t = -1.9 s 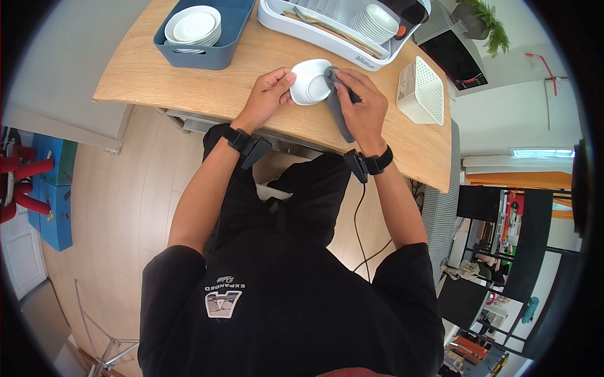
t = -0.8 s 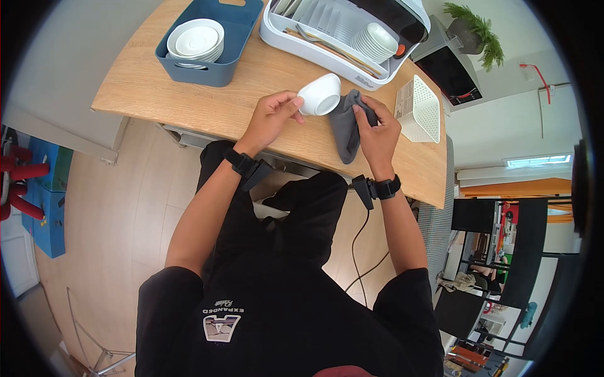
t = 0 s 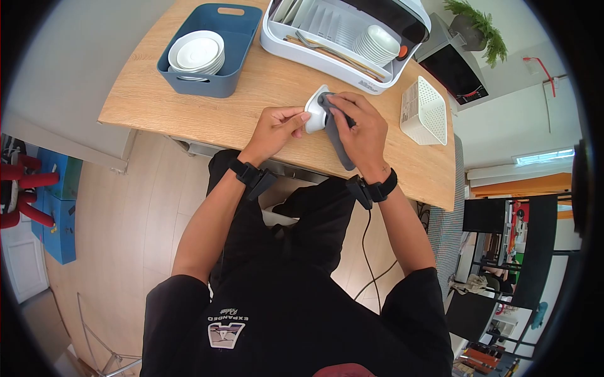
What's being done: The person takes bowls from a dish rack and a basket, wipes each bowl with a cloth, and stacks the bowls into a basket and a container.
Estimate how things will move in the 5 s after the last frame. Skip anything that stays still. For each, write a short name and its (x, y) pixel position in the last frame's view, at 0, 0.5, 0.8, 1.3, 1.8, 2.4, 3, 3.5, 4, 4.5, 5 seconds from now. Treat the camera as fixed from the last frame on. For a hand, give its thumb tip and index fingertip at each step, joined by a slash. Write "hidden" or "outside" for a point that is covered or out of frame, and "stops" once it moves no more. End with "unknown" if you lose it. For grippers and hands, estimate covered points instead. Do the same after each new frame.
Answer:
small white bowl: (316, 108) (311, 97) (307, 96) (310, 95) (317, 108) (300, 112) (304, 97) (303, 110) (307, 110) (301, 109) (306, 107)
gray cloth: (339, 130) (342, 130) (331, 139) (340, 131) (346, 134) (316, 133) stops
left hand: (308, 115)/(314, 114) (291, 99)/(298, 106) (293, 103)/(302, 104) (287, 93)/(300, 100) (294, 95)/(299, 99) (283, 89)/(304, 101) (288, 91)/(304, 89) (289, 92)/(304, 99) (295, 100)/(303, 91) (295, 101)/(301, 90) (297, 107)/(301, 88)
right hand: (336, 111)/(332, 98) (347, 109)/(345, 98) (327, 122)/(325, 110) (344, 112)/(346, 99) (345, 111)/(347, 99) (311, 111)/(307, 102) (305, 130)/(305, 106) (321, 120)/(314, 105) (322, 127)/(311, 117) (324, 114)/(319, 98) (323, 121)/(312, 111)

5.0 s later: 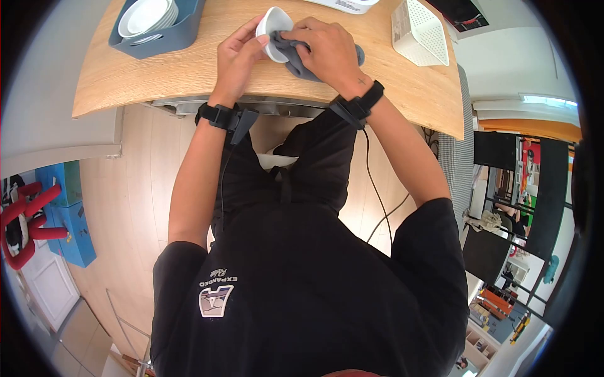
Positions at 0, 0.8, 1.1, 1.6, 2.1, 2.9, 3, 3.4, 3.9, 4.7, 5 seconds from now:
small white bowl: (275, 33) (280, 39) (280, 34) (280, 40) (286, 34) (272, 45) (277, 44) (267, 3) outside outside outside
gray cloth: (297, 57) (299, 47) (300, 61) (303, 51) (304, 71) (404, 82) stops
left hand: (264, 35)/(266, 16) (265, 36)/(271, 18) (270, 37)/(270, 18) (278, 41)/(278, 22) (276, 41)/(274, 20) (242, 29)/(263, 27) (247, 25)/(266, 27) outside outside outside outside
right hand: (298, 45)/(284, 37) (303, 35)/(288, 27) (298, 54)/(285, 47) (308, 37)/(297, 25) (302, 62)/(291, 48) (422, 79)/(430, 78) (421, 80)/(429, 78) (424, 83)/(432, 82) stops

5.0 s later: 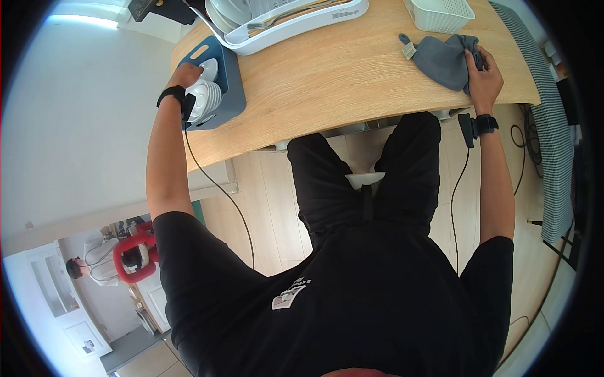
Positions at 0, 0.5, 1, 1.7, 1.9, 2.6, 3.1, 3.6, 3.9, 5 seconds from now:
gray cloth: (445, 60) (445, 60) (443, 59) (443, 59) (442, 58) (441, 59) (368, 85) (366, 91) (361, 95) (345, 120)
small white bowl: hidden hidden hidden outside outside (334, 71) (337, 99) (322, 95) (309, 89) (311, 115)
left hand: (201, 68)/(196, 70) (217, 70)/(211, 76) (212, 44)/(207, 47) outside outside (321, 85)/(323, 75) (326, 114)/(327, 102) (308, 115)/(312, 98) (295, 107)/(301, 92) (289, 116)/(301, 108)
right hand: (467, 51)/(476, 46) (466, 51)/(475, 46) (465, 51)/(473, 46) (467, 52)/(473, 47) (467, 52)/(473, 47) (463, 50)/(471, 44) (367, 71)/(360, 54) (358, 76)/(349, 61) (356, 83)/(349, 67) (343, 91)/(329, 80)

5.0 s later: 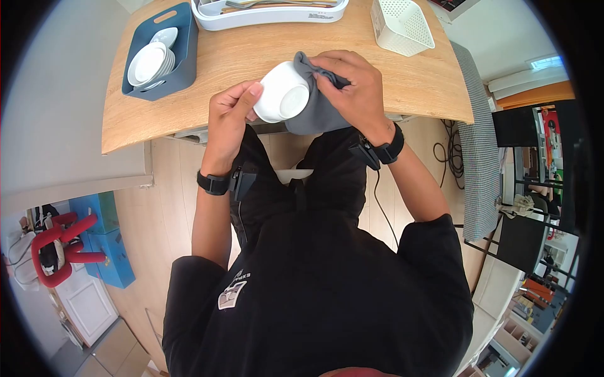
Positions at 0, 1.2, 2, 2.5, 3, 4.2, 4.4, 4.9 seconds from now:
gray cloth: (315, 102) (310, 113) (304, 112) (304, 111) (311, 104) (320, 107) (310, 107) (304, 117)
small white bowl: (281, 92) (279, 96) (272, 89) (279, 89) (270, 79) (283, 93) (275, 85) (292, 81)
left hand: (261, 88)/(271, 85) (265, 97)/(271, 89) (257, 89)/(264, 83) (265, 94)/(269, 86) (240, 88)/(257, 78) (252, 90)/(268, 85) (245, 85)/(262, 80) (285, 98)/(286, 92)
right hand: (319, 76)/(311, 63) (314, 87)/(307, 72) (314, 99)/(302, 87) (314, 92)/(302, 80) (322, 86)/(315, 74) (330, 86)/(323, 72) (322, 91)/(317, 76) (314, 103)/(306, 90)

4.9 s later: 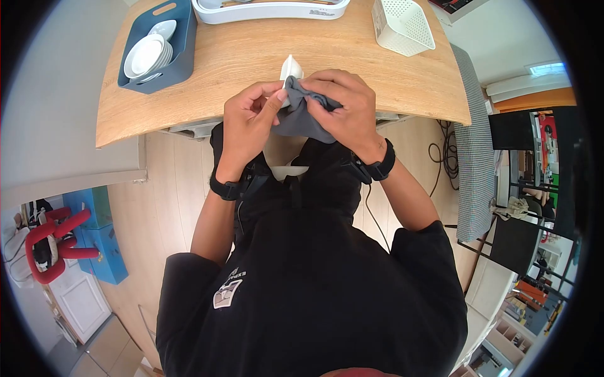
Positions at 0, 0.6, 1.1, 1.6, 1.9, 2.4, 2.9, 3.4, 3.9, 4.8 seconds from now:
gray cloth: (302, 112) (316, 105) (296, 111) (310, 107) (341, 89) (467, 82) (432, 85) stops
small white bowl: (291, 75) (285, 85) (285, 71) (283, 88) (290, 89) (271, 90) (214, 61) (152, 6) (158, 20) (159, 24)
left hand: (283, 92)/(284, 86) (258, 89)/(270, 83) (274, 91)/(276, 86) (261, 90)/(268, 87) (251, 88)/(265, 86) (249, 91)/(259, 91) (200, 71)/(201, 63) (151, 14)/(146, 9) (153, 26)/(152, 21) (152, 28)/(152, 25)
right hand: (312, 99)/(305, 85) (329, 84)/(326, 68) (306, 103)/(298, 90) (322, 87)/(319, 72) (358, 73)/(360, 59) (481, 84)/(488, 84) (425, 79)/(431, 73) stops

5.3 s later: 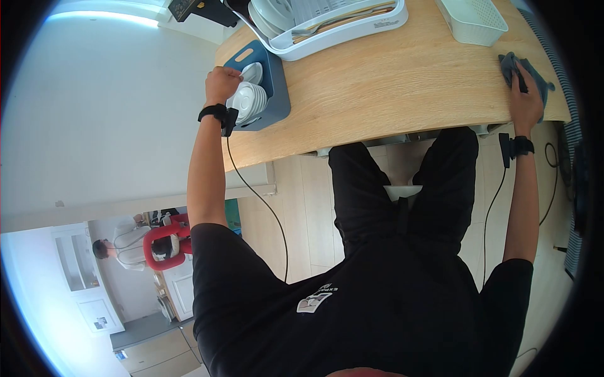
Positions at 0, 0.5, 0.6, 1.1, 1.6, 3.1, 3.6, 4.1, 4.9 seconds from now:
gray cloth: (523, 78) (523, 78) (523, 79) (523, 78) (523, 80) (527, 80) (501, 70) (380, 100) (385, 127)
small white bowl: hidden hidden hidden hidden hidden (339, 17) (351, 138) (384, 133) (349, 112)
left hand: (239, 78)/(238, 75) (247, 77)/(249, 75) (248, 77)/(250, 75) (256, 76)/(256, 75) (264, 75)/(257, 72) (325, 28)/(331, 29) (331, 148)/(342, 137) (375, 145)/(379, 132) (357, 129)/(356, 118)
right hand: (514, 73)/(517, 62) (515, 73)/(518, 61) (514, 73)/(517, 61) (515, 73)/(517, 61) (513, 72)/(516, 60) (514, 74)/(517, 63) (505, 70)/(508, 59) (405, 107)/(391, 94) (390, 129)/(378, 116)

